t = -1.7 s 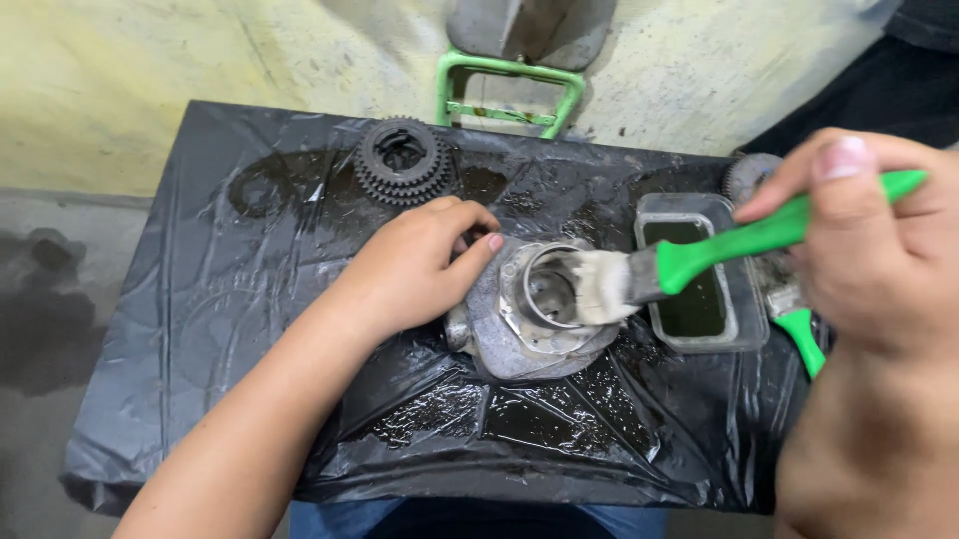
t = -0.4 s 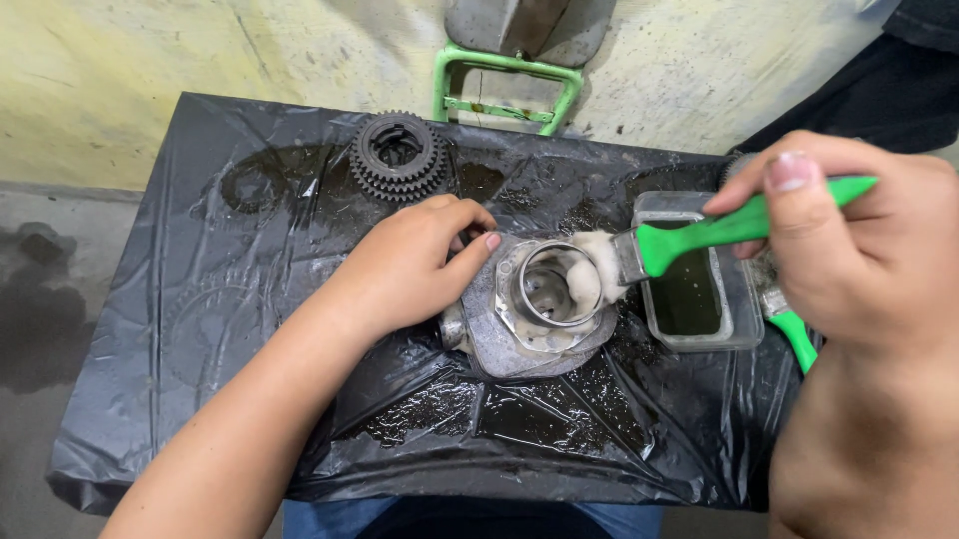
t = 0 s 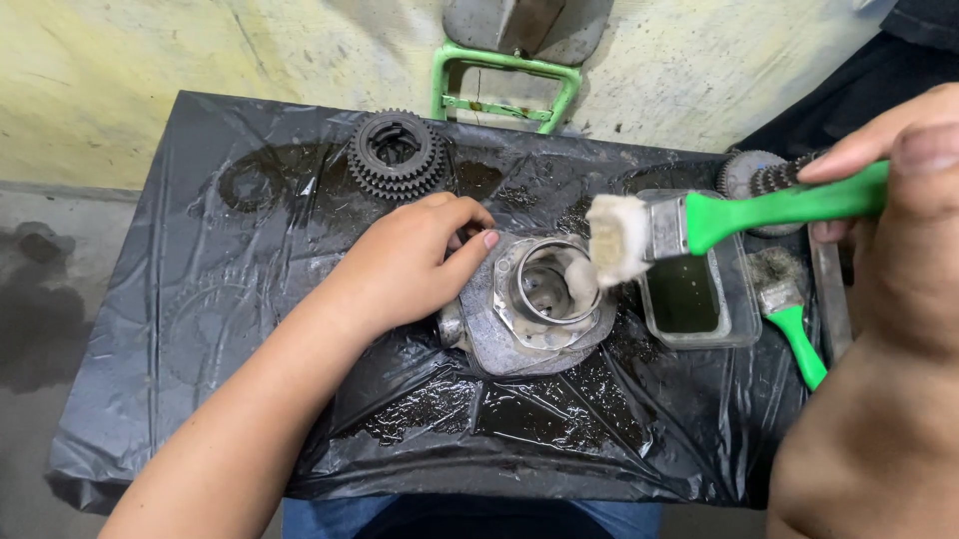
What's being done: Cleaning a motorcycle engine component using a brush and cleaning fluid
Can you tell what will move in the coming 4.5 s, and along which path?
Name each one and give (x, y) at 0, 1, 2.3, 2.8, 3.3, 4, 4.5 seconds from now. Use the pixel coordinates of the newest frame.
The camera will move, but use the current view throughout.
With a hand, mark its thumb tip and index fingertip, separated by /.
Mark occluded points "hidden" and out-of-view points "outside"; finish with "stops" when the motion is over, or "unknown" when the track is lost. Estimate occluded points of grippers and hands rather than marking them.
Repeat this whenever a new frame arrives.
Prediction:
green-handled paintbrush with pale bristles: (742, 214) (632, 313) (653, 350) (701, 310) (689, 242) (626, 280) (611, 277)
right hand: (912, 128)/(814, 171) (622, 368)/(621, 331) (670, 405)/(649, 370) (725, 350)/(703, 312) (736, 265)/(696, 233) (617, 273)/(629, 277) (598, 267)/(603, 277)

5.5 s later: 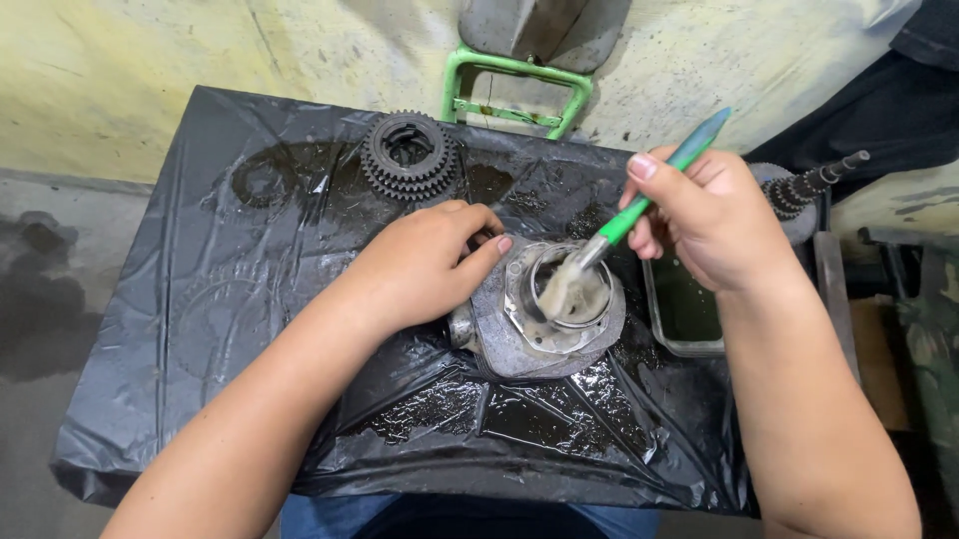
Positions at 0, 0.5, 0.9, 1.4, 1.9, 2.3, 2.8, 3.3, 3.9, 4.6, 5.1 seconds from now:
green-handled paintbrush with pale bristles: (626, 219) (674, 177) (619, 219) (668, 183) (709, 205) (653, 239) (681, 218) (683, 213) (728, 229) (767, 234) (700, 256)
right hand: (632, 166)/(624, 205) (696, 110)/(677, 155) (626, 152)/(619, 159) (685, 116)/(678, 133) (746, 151)/(713, 170) (685, 207)/(658, 218) (714, 188)/(692, 198) (728, 216)/(702, 197) (769, 230)/(746, 214) (780, 212)/(778, 210) (685, 248)/(698, 248)

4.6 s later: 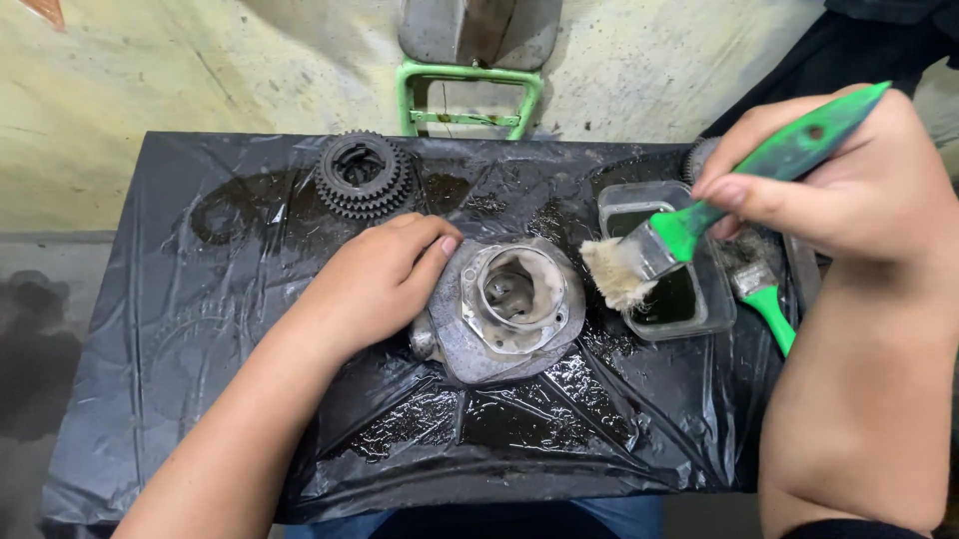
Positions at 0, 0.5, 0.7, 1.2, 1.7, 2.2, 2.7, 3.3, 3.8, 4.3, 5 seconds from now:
green-handled paintbrush with pale bristles: (701, 214) (637, 243) (614, 222) (559, 197) (598, 198) (570, 198) (557, 197) (492, 246) (464, 285) (505, 349) (478, 319)
left hand: (452, 245)/(459, 243) (450, 240)/(461, 241) (449, 239)/(460, 241) (440, 237)/(456, 236) (447, 236)/(447, 241) (429, 209)/(433, 207) (408, 193)/(407, 165) (423, 207)/(417, 178) (414, 199)/(432, 207) (420, 202)/(441, 208) (404, 191)/(420, 196)
right hand: (709, 191)/(709, 188) (621, 237)/(635, 235) (603, 188)/(627, 216) (564, 161)/(571, 188) (604, 137)/(604, 172) (577, 152)/(577, 174) (550, 156)/(577, 190) (473, 203)/(529, 249) (448, 259)/(494, 292) (471, 323)/(540, 335) (458, 278)/(508, 316)

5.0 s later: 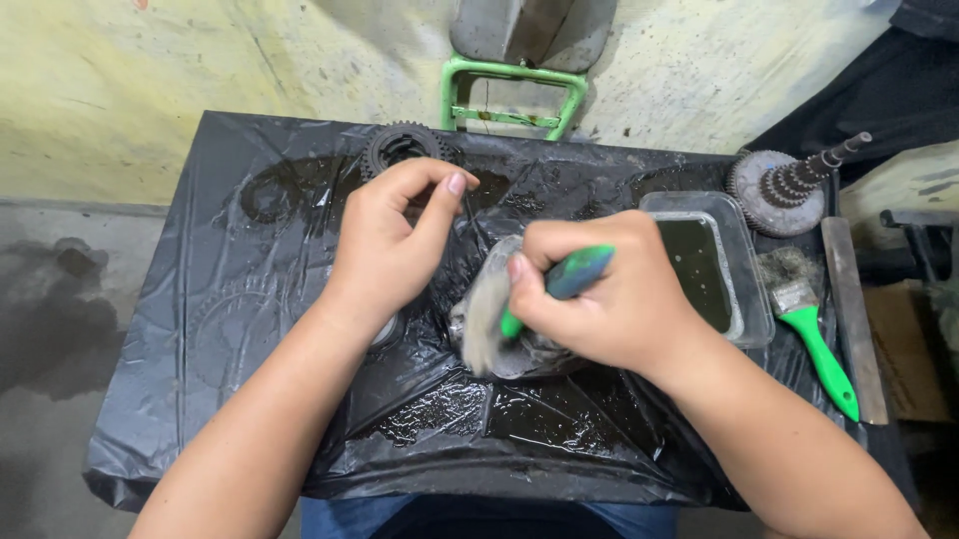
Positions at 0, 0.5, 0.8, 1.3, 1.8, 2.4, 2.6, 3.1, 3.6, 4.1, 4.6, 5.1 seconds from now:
green-handled paintbrush with pale bristles: (527, 307) (531, 318) (591, 344) (583, 348) (532, 336) (565, 362) (553, 343) (549, 331) (538, 332) (538, 324) (556, 345) (610, 340)
left hand: (456, 179)/(471, 185) (460, 194)/(476, 182) (493, 220)/(477, 220) (465, 190)/(482, 188) (482, 200)/(467, 221) (468, 182)/(482, 232) (490, 204)/(477, 244) (464, 182)/(431, 246) (464, 201)/(463, 176) (474, 202)/(484, 207) (476, 201)/(495, 201) (476, 205)/(491, 197)
right hand: (510, 266)/(557, 307) (509, 290)/(559, 325) (552, 324)/(631, 325) (545, 340)/(591, 350) (495, 353)/(548, 347) (536, 357)/(593, 364) (523, 357)/(553, 352) (520, 326)/(562, 339) (505, 331)/(560, 342) (511, 319)/(560, 334) (525, 323)/(582, 347) (570, 333)/(630, 350)

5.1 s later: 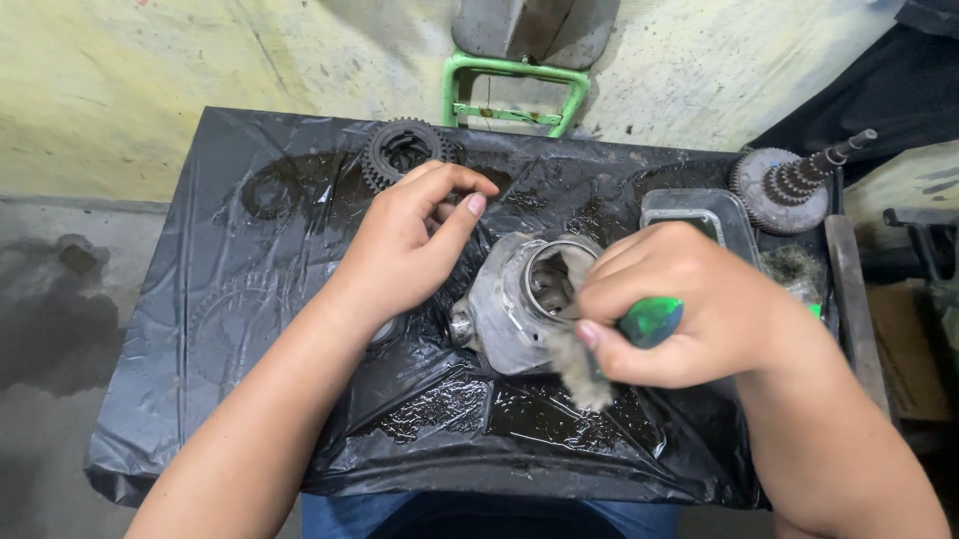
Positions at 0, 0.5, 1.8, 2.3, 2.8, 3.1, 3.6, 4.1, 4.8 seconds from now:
green-handled paintbrush with pale bristles: (611, 338) (591, 363) (570, 350) (586, 343) (677, 288) (658, 223) (662, 236) (599, 205) (597, 204)
left hand: (477, 203)/(492, 194) (480, 206)/(495, 201) (489, 221)/(497, 220) (491, 225)/(495, 221) (492, 227)/(496, 219) (493, 228)/(497, 221) (492, 226)/(498, 221) (490, 226)/(493, 213) (470, 211)/(480, 182)
right hand: (571, 332)/(631, 349) (544, 371)/(586, 367) (521, 339)/(587, 351) (544, 336)/(592, 350) (661, 274)/(685, 297) (652, 228)/(649, 219) (640, 217)/(651, 247) (587, 218)/(590, 205) (591, 175)/(596, 203)

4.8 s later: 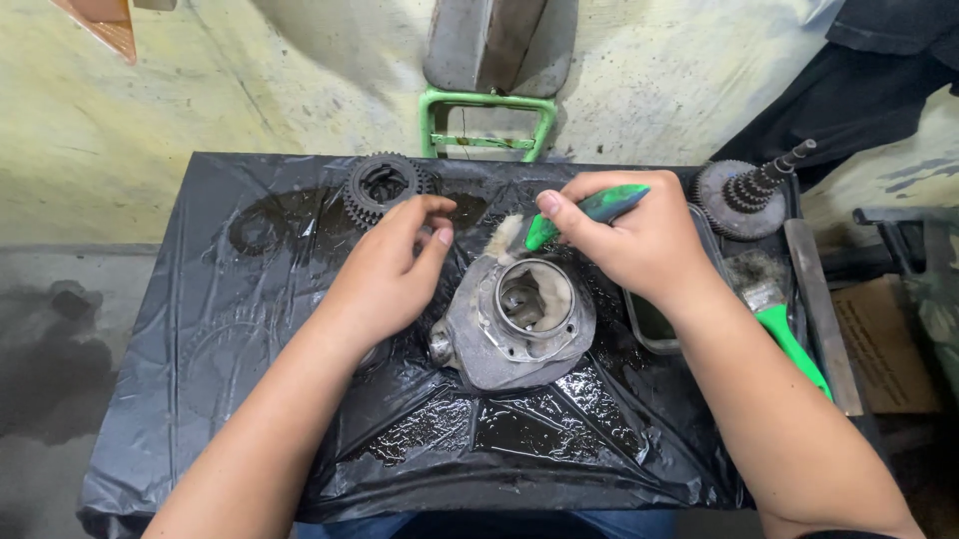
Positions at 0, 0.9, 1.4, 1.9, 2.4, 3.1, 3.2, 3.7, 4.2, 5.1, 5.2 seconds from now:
green-handled paintbrush with pale bristles: (557, 223) (573, 215) (543, 227) (604, 220) (632, 213) (596, 212) (590, 215) (551, 253) (566, 304) (590, 292) (595, 287)
right hand: (549, 197)/(557, 222) (565, 179)/(568, 217) (547, 196)/(549, 230) (603, 168)/(591, 213) (647, 145)/(619, 199) (607, 162)/(582, 206) (602, 162)/(580, 203) (564, 214)/(540, 246) (559, 258)/(552, 308) (559, 231)/(567, 284) (561, 225)/(566, 278)

